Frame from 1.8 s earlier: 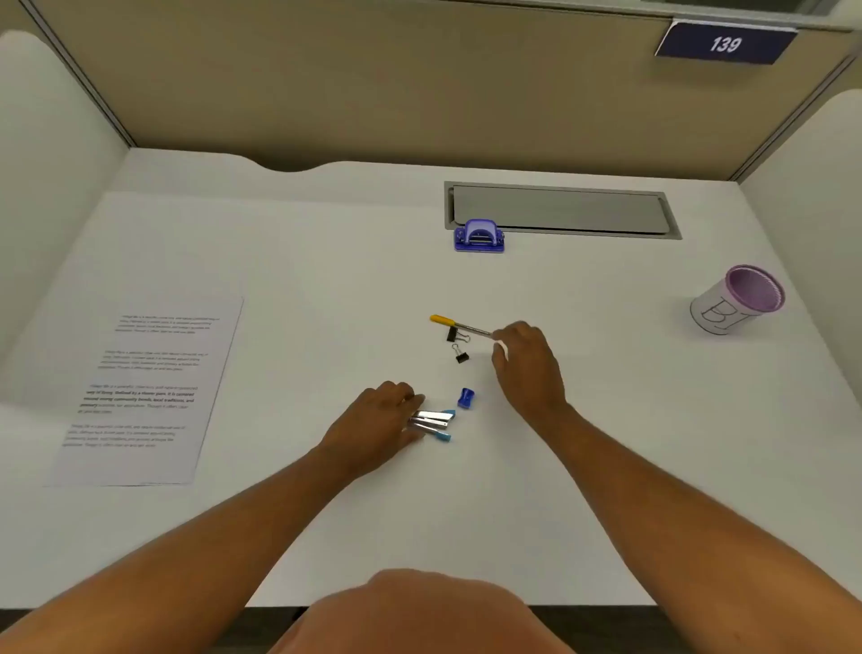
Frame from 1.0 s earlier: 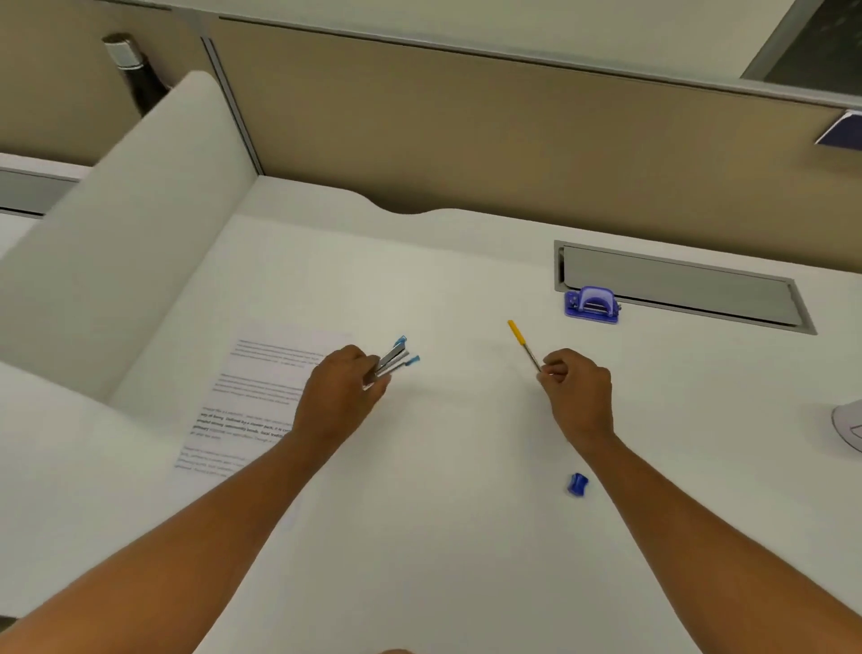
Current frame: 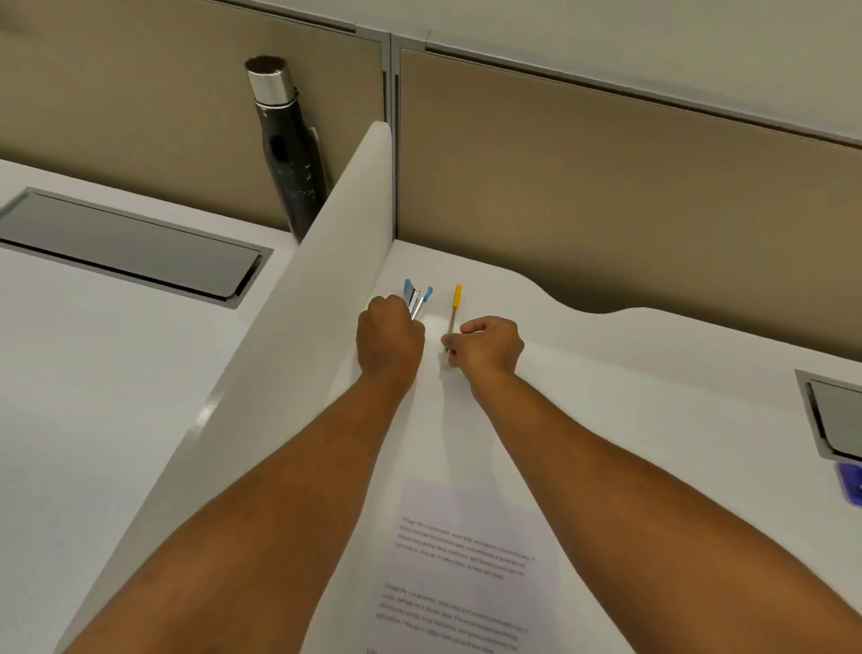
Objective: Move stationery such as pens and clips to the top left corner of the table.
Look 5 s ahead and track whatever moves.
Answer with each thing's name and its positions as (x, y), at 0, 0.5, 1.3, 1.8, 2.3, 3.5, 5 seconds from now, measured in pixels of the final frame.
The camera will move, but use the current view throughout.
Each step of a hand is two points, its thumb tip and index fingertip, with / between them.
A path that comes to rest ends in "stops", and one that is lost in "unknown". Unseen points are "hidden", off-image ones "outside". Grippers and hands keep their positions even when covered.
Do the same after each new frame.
yellow pen: (453, 318) (444, 306) (438, 307) stops
left hand: (406, 319)/(396, 321) (405, 300)/(388, 305) (408, 316)/(389, 319) (518, 470)/(488, 402) outside/(753, 635) outside outside
right hand: (440, 335)/(459, 331) (430, 323)/(444, 323) (419, 313)/(445, 326) (545, 491)/(568, 435) outside outside outside

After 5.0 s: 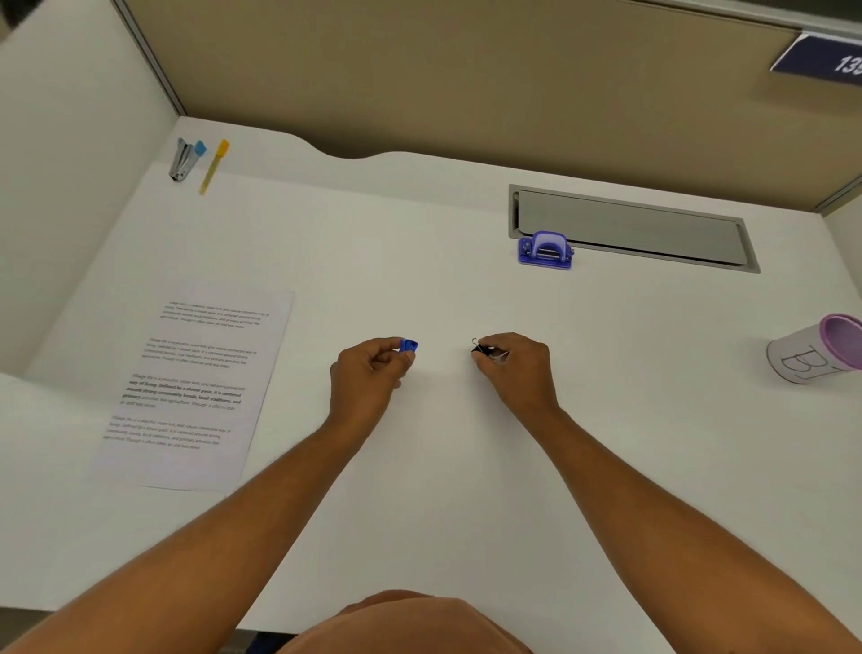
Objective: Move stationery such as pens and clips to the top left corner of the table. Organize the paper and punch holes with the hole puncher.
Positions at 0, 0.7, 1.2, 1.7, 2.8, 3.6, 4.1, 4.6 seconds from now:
small blue sharpener: (408, 347) (202, 193) (233, 181) (232, 176) stops
pair of black binder clips: (488, 349) (282, 220) (248, 155) stops
left hand: (406, 354)/(401, 343) (203, 191)/(190, 189) (227, 174)/(226, 176) (230, 170)/(217, 186) (183, 341)/(184, 317) (220, 427)/(216, 369) (218, 428)/(216, 368) (178, 393)/(179, 358)
right hand: (480, 357)/(481, 348) (270, 224)/(275, 217) (239, 156)/(242, 152) (241, 163)/(242, 144) (279, 273)/(281, 267) (251, 328)/(282, 292) (249, 315)/(266, 288) (276, 315)/(283, 306)

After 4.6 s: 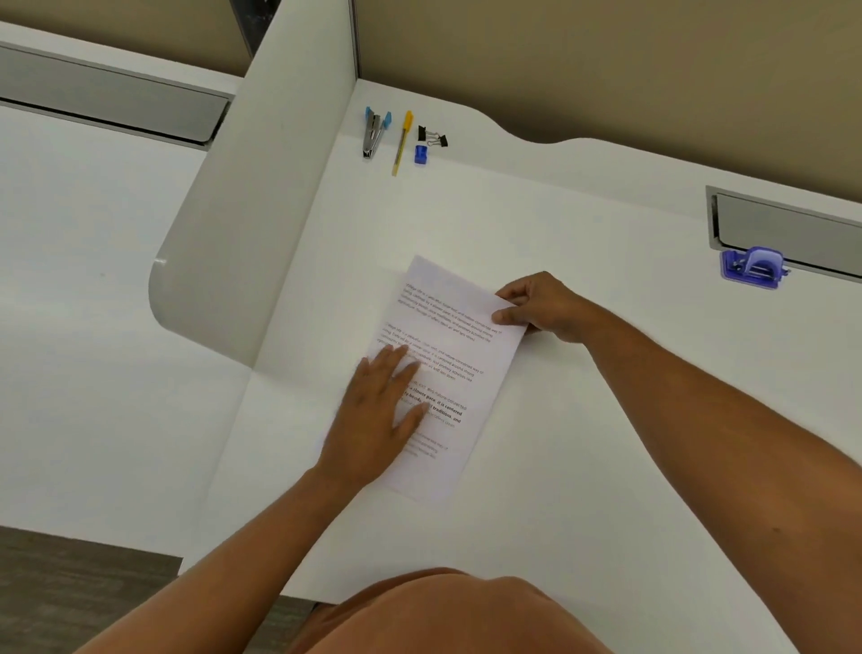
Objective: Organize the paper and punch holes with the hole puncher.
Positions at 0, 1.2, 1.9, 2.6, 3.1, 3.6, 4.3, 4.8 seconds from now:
printed paper sheets: (424, 380) (697, 419) (767, 428) (779, 366) (742, 353) (722, 336) (721, 331) (716, 323)
left hand: (423, 401)/(410, 362) (625, 406)/(619, 389) (705, 401)/(701, 388) (840, 438)/(787, 412) (778, 397)/(740, 371) (765, 374)/(724, 350) (767, 367)/(726, 346) (758, 359)/(719, 341)
right hand: (498, 322)/(496, 311) (833, 480)/(826, 463) outside outside outside outside (756, 296)/(760, 251) (748, 299)/(766, 245)

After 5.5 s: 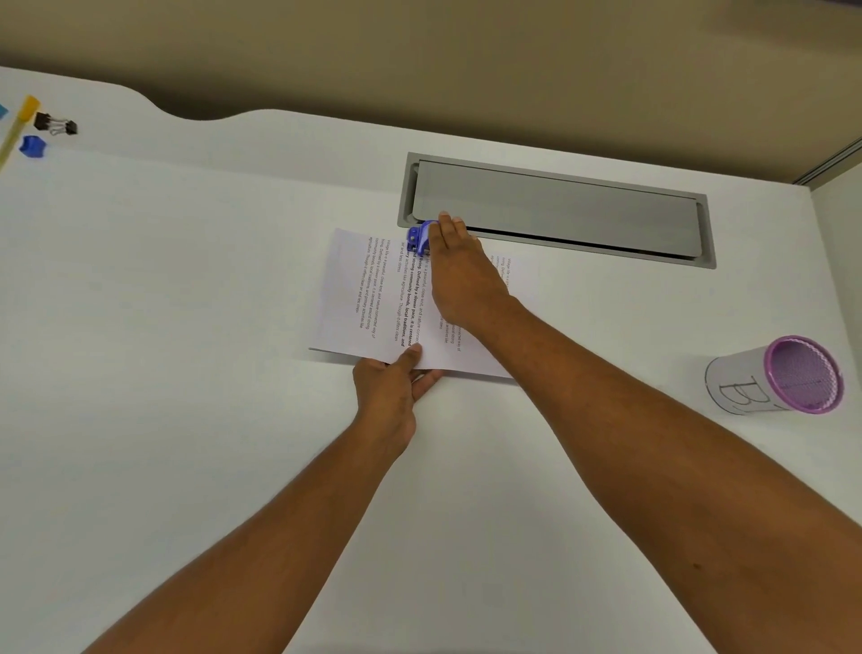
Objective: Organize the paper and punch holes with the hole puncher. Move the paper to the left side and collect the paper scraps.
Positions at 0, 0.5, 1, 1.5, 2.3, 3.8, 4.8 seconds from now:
printed paper sheets: (426, 305) (425, 307) (425, 307) (425, 305) (411, 384) (414, 417) (422, 433)
left hand: (422, 349)/(398, 330) (422, 348)/(398, 332) (421, 349)/(399, 332) (421, 350)/(402, 334) (398, 440)/(371, 407) (272, 427)/(277, 410) (271, 475)/(286, 446)
right hand: (438, 277)/(440, 217) (441, 272)/(437, 220) (440, 266)/(435, 221) (451, 273)/(432, 218) (518, 341)/(568, 311) (527, 447)/(530, 429) (534, 405)/(545, 375)

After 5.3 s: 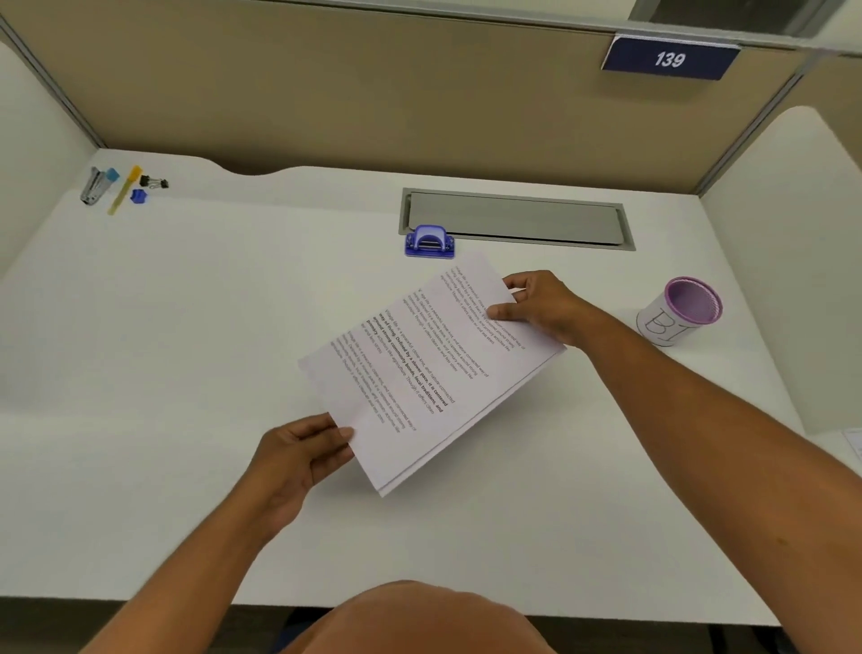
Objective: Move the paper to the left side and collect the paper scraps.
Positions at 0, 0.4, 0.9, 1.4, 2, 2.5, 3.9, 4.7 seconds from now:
printed paper sheets: (431, 367) (357, 380) (196, 387) (108, 380) (116, 386) (102, 389) (95, 381) (95, 381)
left hand: (349, 437)/(353, 423) (294, 482)/(295, 468) (132, 494)/(140, 490) (47, 476)/(45, 471) (47, 478)/(41, 475) (70, 463)/(37, 437) (139, 428)/(105, 376) (397, 430)/(376, 367)
right hand: (486, 315)/(489, 297) (386, 312)/(387, 295) (195, 311)/(199, 297) (106, 311)/(107, 298) (123, 318)/(127, 302) (117, 334)/(122, 297) (130, 368)/(124, 316) (425, 408)/(441, 368)

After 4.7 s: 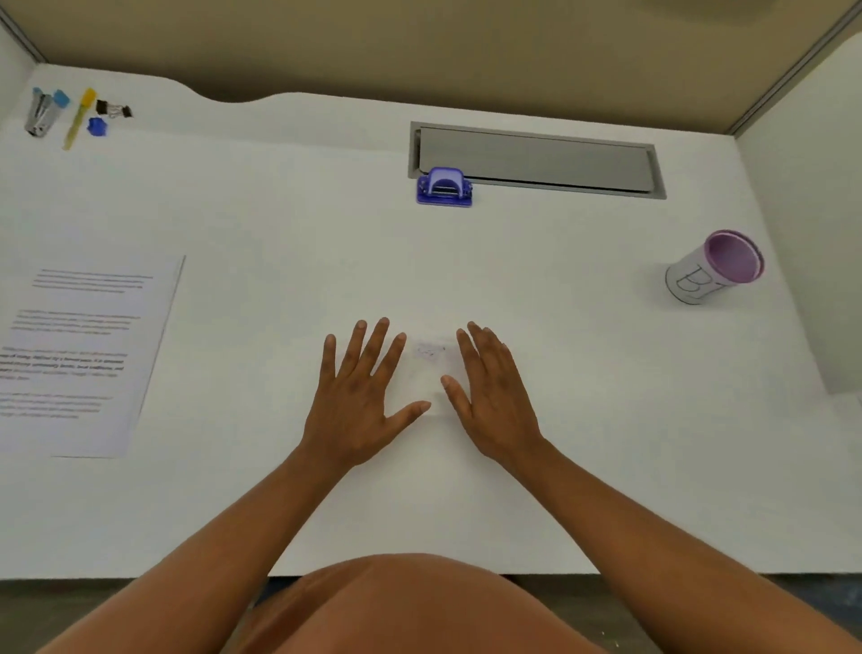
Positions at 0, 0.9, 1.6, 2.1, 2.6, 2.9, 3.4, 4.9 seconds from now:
tiny paper scraps: (431, 352) (429, 350) (429, 362) (429, 356) (423, 357) (418, 365) (373, 366) (355, 353)
left hand: (423, 401)/(397, 333) (417, 357)/(408, 308) (397, 383)/(392, 338) (415, 363)/(417, 322) (344, 320)/(384, 316) (359, 320)/(393, 315) (384, 335)/(416, 326) (349, 310)/(394, 306)
right hand: (451, 376)/(466, 333) (456, 340)/(456, 304) (463, 397)/(489, 355) (445, 379)/(452, 335) (436, 374)/(425, 358) (431, 370)/(426, 373) (383, 361)/(372, 353) (402, 339)/(397, 332)

